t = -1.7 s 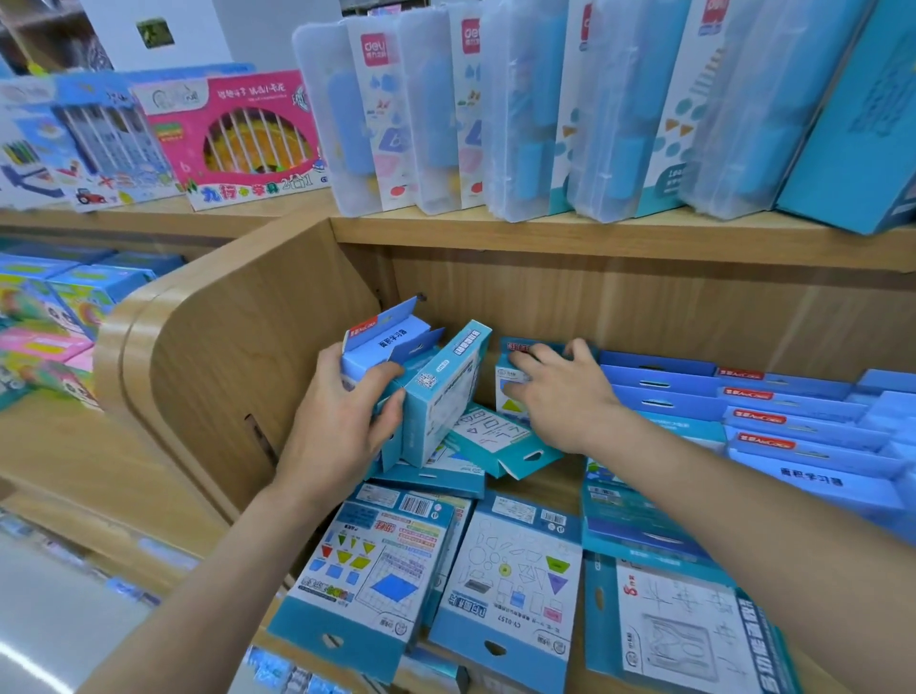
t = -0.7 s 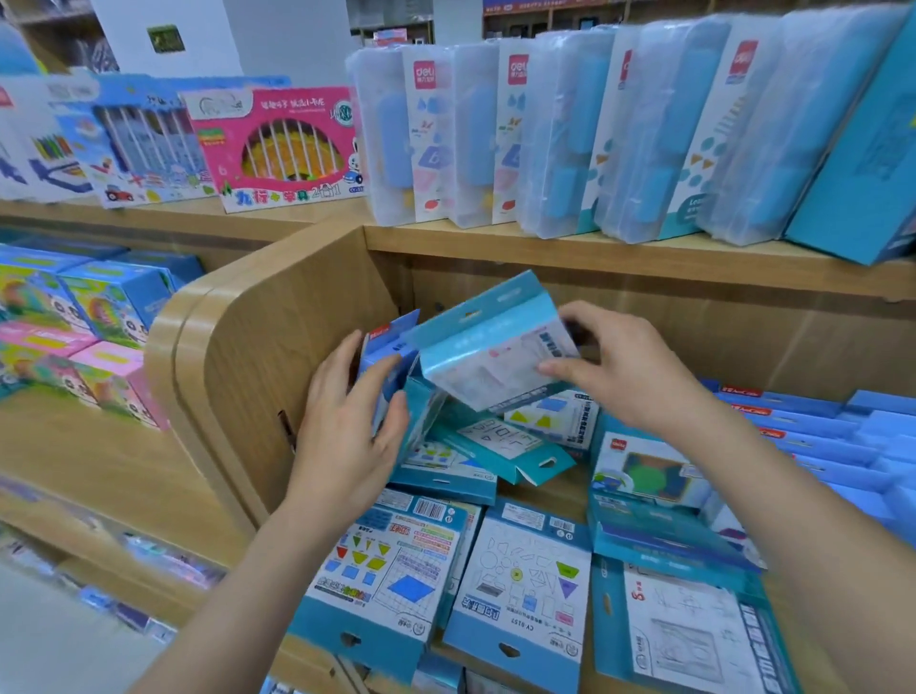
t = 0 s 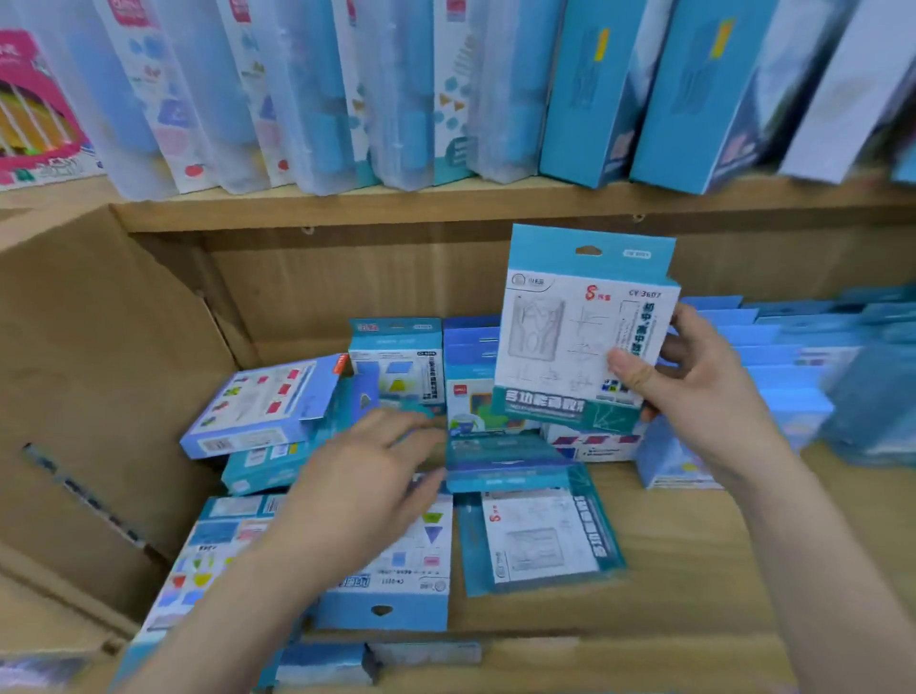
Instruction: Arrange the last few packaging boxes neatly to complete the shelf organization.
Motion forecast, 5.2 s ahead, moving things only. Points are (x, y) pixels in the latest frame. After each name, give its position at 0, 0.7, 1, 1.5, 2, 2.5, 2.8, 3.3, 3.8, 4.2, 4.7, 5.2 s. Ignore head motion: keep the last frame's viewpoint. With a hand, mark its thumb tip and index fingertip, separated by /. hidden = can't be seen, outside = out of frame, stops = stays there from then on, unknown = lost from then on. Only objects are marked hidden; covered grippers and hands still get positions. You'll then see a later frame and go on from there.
teal and white box with function graphs: (581, 335) (648, 415) (651, 471) (713, 550) (629, 566) (572, 561) (572, 561) (572, 561) (572, 561) (572, 561) (572, 561) (583, 555)
teal and white box with function graphs: (540, 532) (540, 532) (540, 532) (588, 572) (572, 573) (640, 584) stops
blue and white area-learning box: (265, 405) (265, 405) (265, 405) (265, 405) (265, 405) (265, 405) (261, 398) (343, 402) (413, 427) (513, 440) (586, 353) (596, 402)
teal box with green circle and blue tab: (504, 458) (503, 420) stops
left hand: (438, 471)/(437, 441) (508, 404)/(489, 342) (515, 433)/(529, 410) (553, 611)/(591, 516) (597, 574)/(554, 488) (428, 469)/(439, 428) (315, 414)/(305, 388) (249, 362)/(292, 365) (316, 365)/(362, 383) (470, 441)/(471, 420) (544, 384)/(542, 352) (558, 409)/(561, 376)
right hand: (612, 349)/(623, 317) (688, 425)/(687, 403) (690, 463)/(679, 442) (755, 520)/(722, 502) (652, 512)/(633, 498) (613, 495)/(616, 475) (549, 476)/(541, 452) (458, 405)/(437, 359) (505, 435)/(483, 408) (604, 464)/(585, 434) (636, 527)/(654, 431) (617, 562)/(604, 504)

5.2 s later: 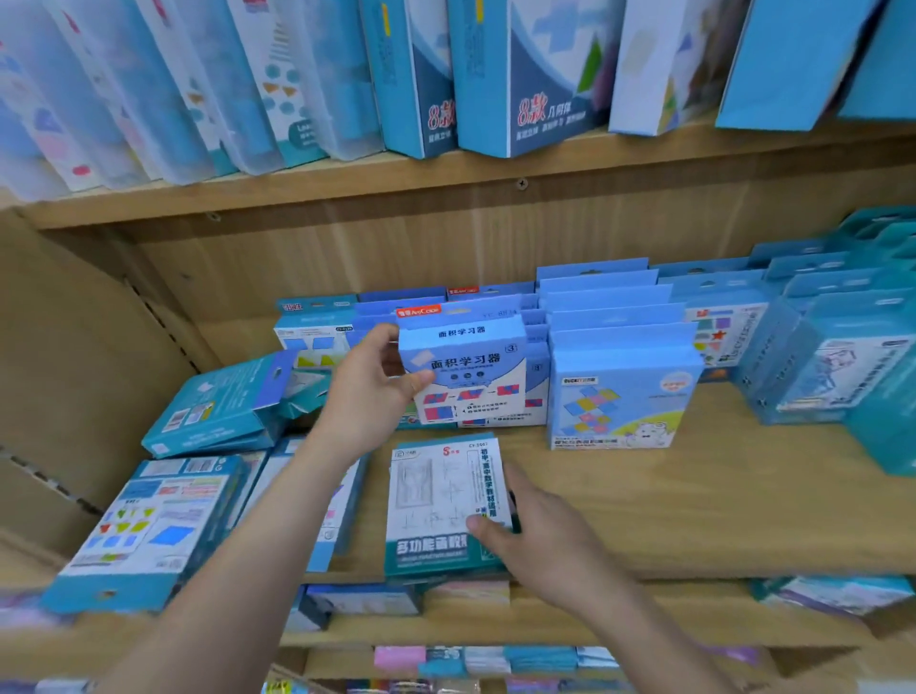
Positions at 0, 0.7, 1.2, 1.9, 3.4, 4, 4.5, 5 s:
blue and white area-learning box: (462, 365) (499, 392) (507, 393) (497, 390) stops
blue box with colorful flat shapes: (322, 508) (322, 508) (322, 508) (322, 508) (283, 470) (286, 451) (493, 462) (836, 459)
left hand: (428, 373)/(424, 341) (470, 393)/(438, 350) (473, 390)/(457, 327) (420, 403)/(431, 376) (178, 442)/(196, 412) (213, 450)/(241, 420) (426, 474)/(426, 438) (766, 485)/(759, 441)
right hand: (469, 510)/(470, 459) (603, 431)/(638, 372) (647, 403)/(663, 332) (610, 429)/(596, 380) (301, 450)/(296, 440) (302, 387)/(324, 371) (518, 440)/(546, 360) (885, 474)/(863, 385)

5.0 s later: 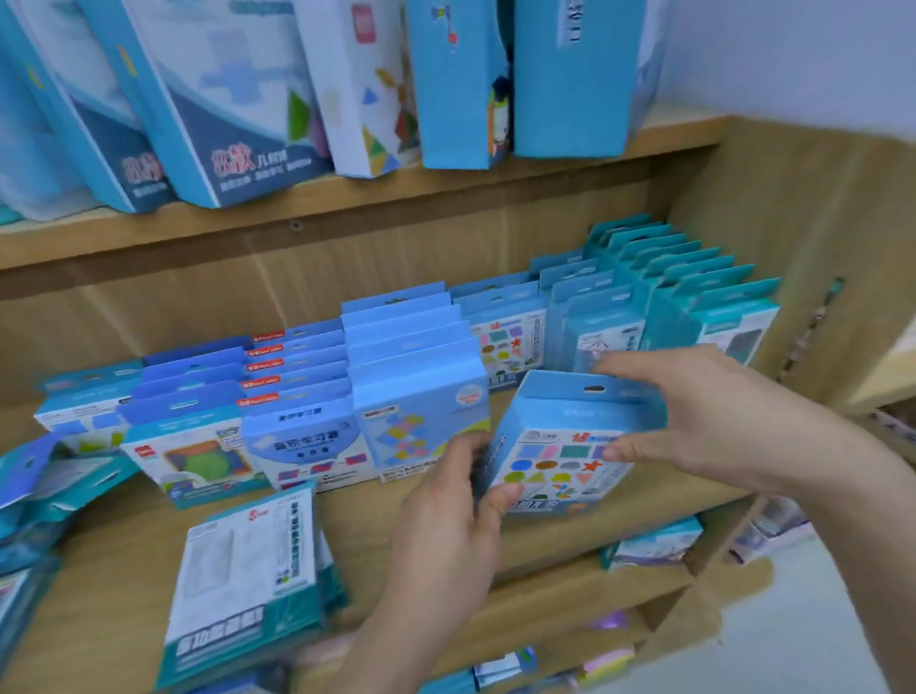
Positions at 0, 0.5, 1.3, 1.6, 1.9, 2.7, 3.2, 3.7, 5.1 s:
blue box with colorful flat shapes: (570, 444) (548, 365) (556, 286) (553, 269) (547, 266) (531, 287) (520, 367) (520, 364) (495, 349)
left hand: (517, 482)/(505, 442) (441, 425)/(442, 327) (431, 434)/(439, 338) (432, 434)/(442, 338) (429, 434)/(442, 338) (420, 428)/(436, 336) (489, 363)/(475, 298) (472, 314)/(470, 334) (187, 476)/(101, 404)
right hand: (590, 452)/(574, 376) (561, 354)/(552, 314) (567, 281)/(567, 255) (572, 272)/(569, 241) (568, 268)/(557, 228) (538, 276)/(513, 231) (534, 339)/(513, 321) (509, 360)/(508, 322) (365, 456)/(304, 392)

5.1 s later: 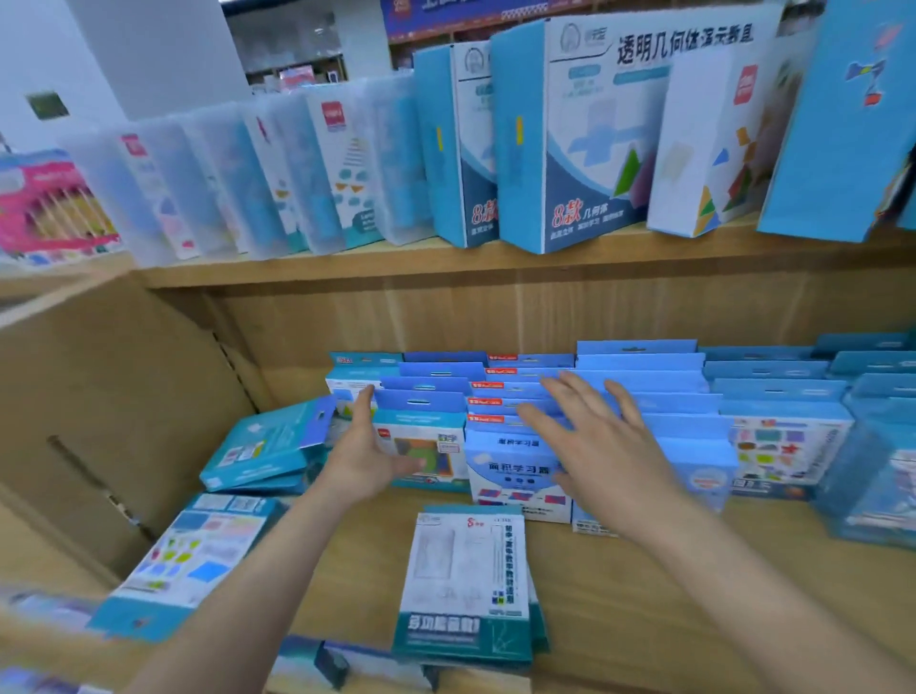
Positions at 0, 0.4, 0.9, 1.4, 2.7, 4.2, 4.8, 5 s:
teal box with green circle and blue tab: (268, 442) (268, 442) (268, 442) (268, 442) (268, 442) (280, 399) (270, 407) (283, 431)
tall teal and white geometry box: (348, 440) (348, 440) (348, 440) (348, 440) (348, 440) (289, 393) (394, 427) (460, 455)
left hand: (423, 466)/(376, 386) (441, 447)/(409, 402) (484, 462)/(478, 396) (514, 473)/(483, 399) (353, 500)/(363, 491) (228, 419)/(223, 384) (189, 409)/(190, 394) (204, 431)/(198, 402)
right hand: (580, 504)/(535, 422) (591, 496)/(536, 408) (634, 454)/(725, 399) (690, 452)/(745, 424) (589, 450)/(568, 426) (298, 353)/(311, 365) (424, 338)/(419, 342) (507, 364)/(504, 366)

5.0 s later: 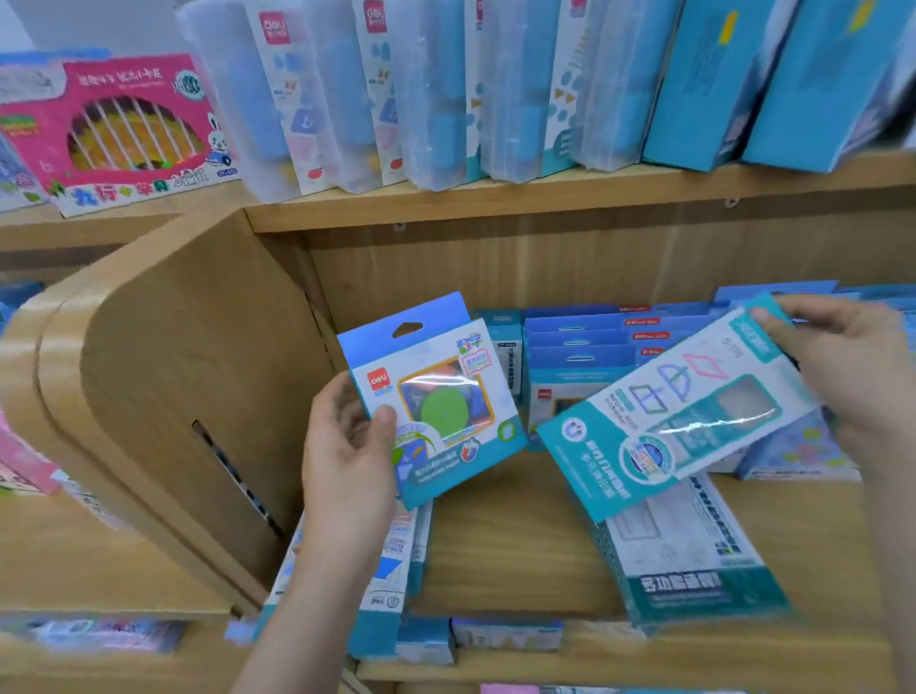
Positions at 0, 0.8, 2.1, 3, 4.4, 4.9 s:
teal box with green circle and blue tab: (434, 399) (552, 416) (590, 418) stops
tall teal and white geometry box: (680, 408) (766, 545) (773, 488) outside outside outside
left hand: (385, 402)/(366, 368) (502, 437)/(498, 393) (767, 535)/(752, 488) outside outside outside
right hand: (747, 305)/(742, 306) (887, 503)/(879, 505) outside outside outside outside

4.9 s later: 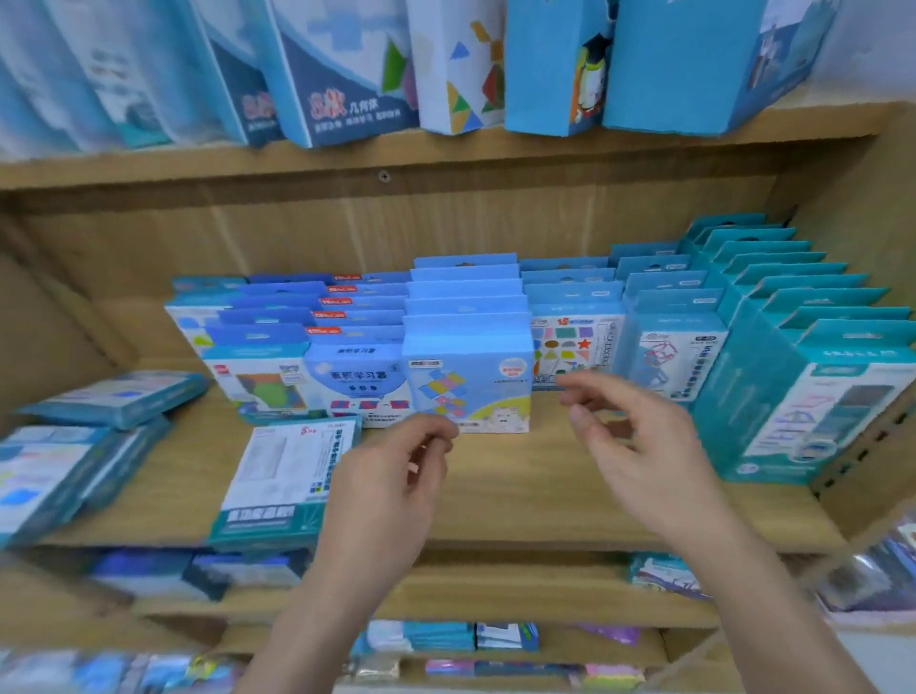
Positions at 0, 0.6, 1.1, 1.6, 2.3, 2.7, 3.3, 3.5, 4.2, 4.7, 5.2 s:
teal and white box with function graphs: (289, 479) (278, 480) (258, 494) (227, 495) (158, 500) (25, 390) (43, 310) (81, 306) (119, 319) (58, 312) (58, 312)
teal and white box with function graphs: (338, 517) (338, 517) (338, 517) (330, 509) (288, 514) (276, 495) (186, 439) (175, 430) (160, 358) (148, 298) (152, 273)
left hand: (440, 442)/(464, 441) (282, 557)/(261, 463) (237, 516)/(225, 451) (202, 522)/(215, 485) (125, 510)/(147, 491) (0, 426)/outside (20, 307)/(1, 269) (46, 305)/(38, 274) (66, 318)/(74, 282) (88, 380)/(99, 353) (48, 383)/(78, 373)
right hand: (568, 410)/(550, 382) (298, 501)/(309, 444) (336, 488)/(322, 458) (320, 448)/(321, 410) (236, 533)/(328, 478) (262, 535)/(277, 488) (154, 449)/(178, 381) (142, 423)/(154, 355) (135, 365)/(137, 317) (130, 296)/(133, 263) (147, 266)/(154, 243)

